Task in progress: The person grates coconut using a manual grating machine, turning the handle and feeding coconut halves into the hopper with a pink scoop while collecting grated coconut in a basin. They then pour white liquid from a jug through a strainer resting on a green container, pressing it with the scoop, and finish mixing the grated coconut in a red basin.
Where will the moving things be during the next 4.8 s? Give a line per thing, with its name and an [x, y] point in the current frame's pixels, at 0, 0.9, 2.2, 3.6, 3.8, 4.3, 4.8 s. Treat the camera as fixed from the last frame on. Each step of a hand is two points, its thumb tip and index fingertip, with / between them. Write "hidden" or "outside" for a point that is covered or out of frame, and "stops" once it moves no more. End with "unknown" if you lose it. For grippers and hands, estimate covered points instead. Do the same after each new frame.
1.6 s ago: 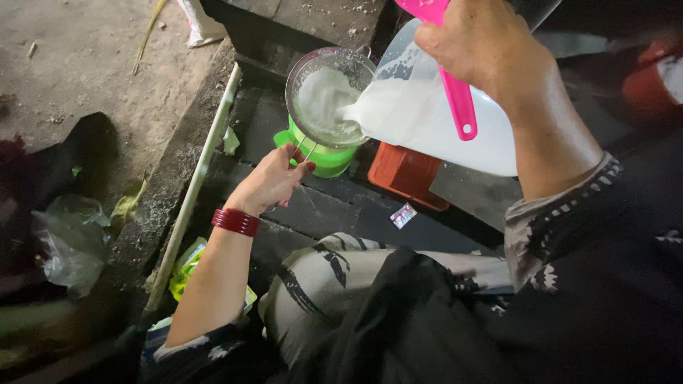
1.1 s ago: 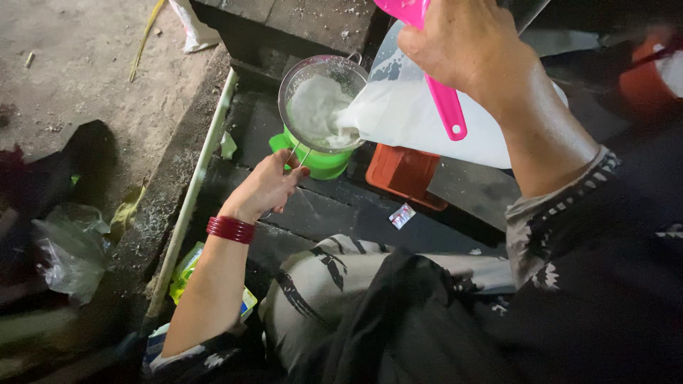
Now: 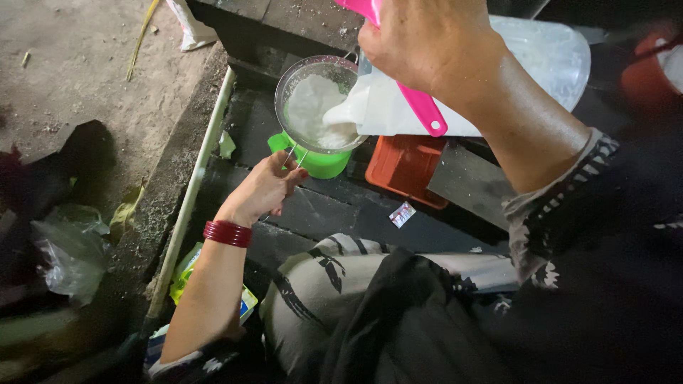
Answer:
clear plastic jug: [480, 80] [448, 37] [431, 101] [431, 122] stops
metal mesh strainer: [322, 105] [307, 115] [310, 106] [324, 99] [320, 94] [316, 98] [313, 93]
pink plastic scoop: [400, 69] [277, 51] [515, 91] [345, 108] [351, 59] [350, 119] [348, 68]
left hand: [302, 172]/[298, 174] [303, 171]/[294, 178] [294, 175]/[284, 183] [308, 171]/[300, 177] [303, 167]/[295, 171] [307, 169]/[301, 173] [301, 170]/[295, 173]
right hand: [388, 19]/[402, 25] [323, 86]/[340, 93] [483, 74]/[482, 96] [368, 109]/[352, 83] [367, 76]/[342, 60] [369, 128]/[364, 99] [373, 107]/[355, 86]

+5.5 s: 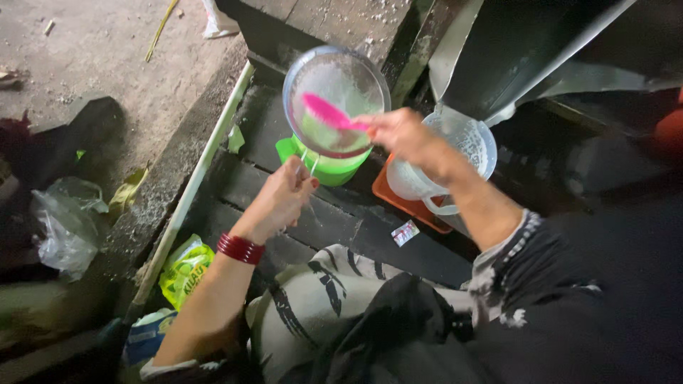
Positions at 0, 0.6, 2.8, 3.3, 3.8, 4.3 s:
metal mesh strainer: [336, 101] [332, 98] hidden [450, 167] [454, 159] [446, 153]
pink plastic scoop: [344, 119] [341, 130] [423, 105] [525, 135] [586, 215] [572, 240]
right hand: [371, 133]/[355, 118] [366, 151]/[350, 137] [468, 142]/[451, 118] [553, 173]/[531, 156] [570, 236]/[565, 229] [550, 254]/[544, 248]

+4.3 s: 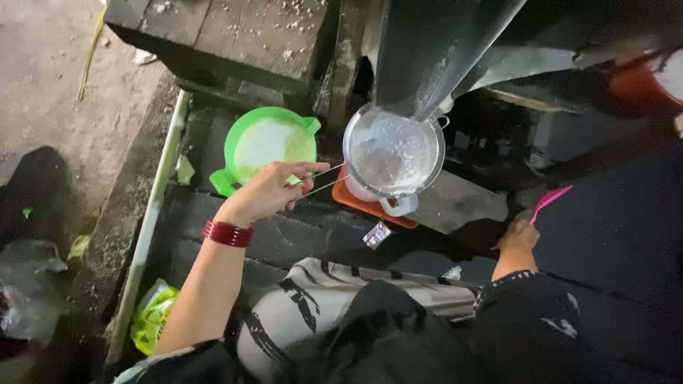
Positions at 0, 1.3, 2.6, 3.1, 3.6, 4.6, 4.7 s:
metal mesh strainer: [393, 148] [380, 137] [380, 137] [380, 137] [380, 137] hidden hidden
green plastic pitcher: [271, 149] [271, 149] [274, 146] [267, 163] [187, 212] hidden hidden
pink plastic scoop: [542, 205] [408, 120] outside stops
left hand: [303, 192]/[327, 167] [213, 168]/[202, 148] [246, 165]/[245, 172] [249, 194]/[254, 203] [169, 281]/[179, 300] unknown
right hand: [520, 224]/[515, 219] [435, 155]/[430, 139] [296, 116]/[324, 103] [270, 120]/[264, 117] [211, 136]/[202, 138] unknown

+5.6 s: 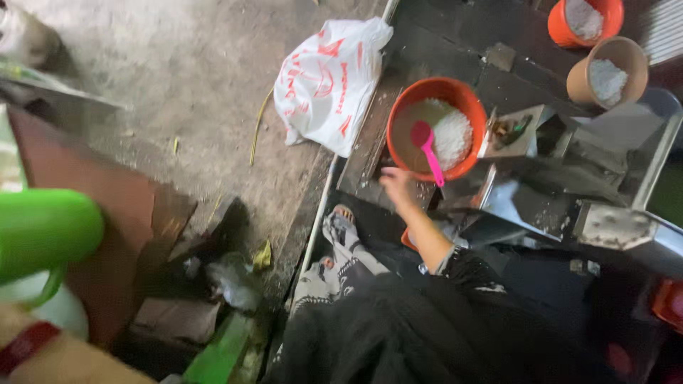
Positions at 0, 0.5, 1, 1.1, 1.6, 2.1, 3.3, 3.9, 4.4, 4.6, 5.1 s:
green plastic pitcher: [37, 244] [16, 257] stops
pink plastic scoop: [428, 147] [423, 145] [433, 155] [434, 128] [377, 8] outside outside outside outside outside [209, 225]
red basin of grated coconut: hidden hidden hidden hidden hidden outside outside outside outside outside [263, 122]
right hand: [377, 175]/[378, 166] [418, 164]/[427, 164] [412, 158]/[420, 172] [407, 133]/[415, 151] [355, 29]/[354, 54] outside outside outside outside outside [209, 170]/[233, 200]

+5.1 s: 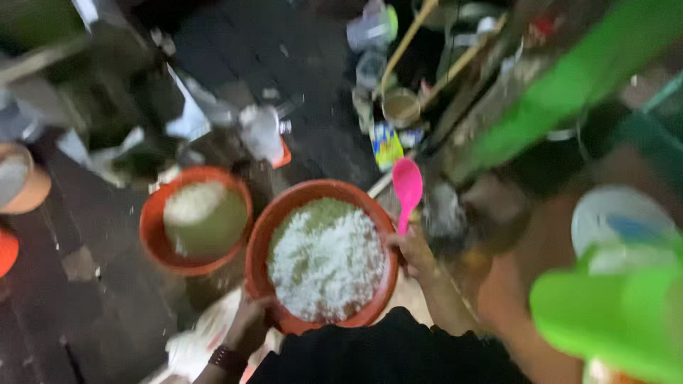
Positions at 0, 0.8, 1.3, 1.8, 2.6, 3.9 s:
pink plastic scoop: [407, 197] [376, 44] [487, 75] [489, 86] [478, 85] [438, 38]
red basin of grated coconut: [322, 258] [337, 118] [334, 95] [350, 78] [385, 78] [393, 59]
metal water mug: hidden [491, 29] [491, 29] [493, 37] [493, 43] outside
left hand: [275, 294]/[267, 273] [317, 170]/[322, 174] [327, 131]/[336, 136] [333, 107]/[338, 110] [356, 99]/[360, 102] [365, 77]/[367, 78]
right hand: [386, 239]/[381, 210] [377, 77]/[369, 74] [465, 79]/[462, 86] [476, 91]/[473, 95] [473, 96]/[477, 101] [435, 50]/[443, 53]

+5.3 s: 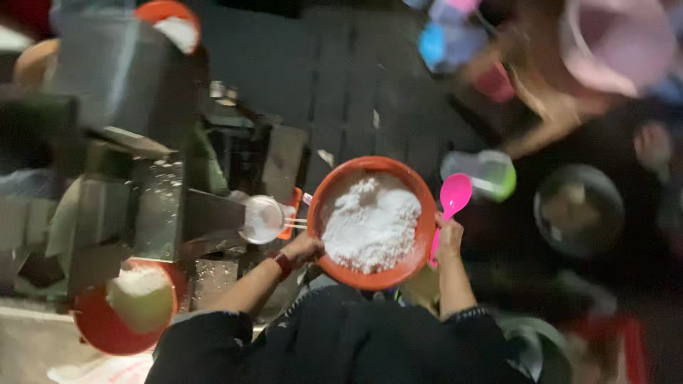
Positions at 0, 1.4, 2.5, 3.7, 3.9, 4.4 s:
pink plastic scoop: [451, 205] outside outside [5, 33] outside outside
red basin of grated coconut: [371, 222] [61, 28] [47, 48] [23, 40] [27, 42] [24, 50]
left hand: [327, 248]/[327, 243] [89, 87]/[76, 102] [83, 105]/[76, 122] [65, 98]/[57, 110] [68, 102]/[61, 117] [76, 95]/[63, 122]
right hand: [436, 210]/[432, 204] outside outside outside/[7, 8] outside outside

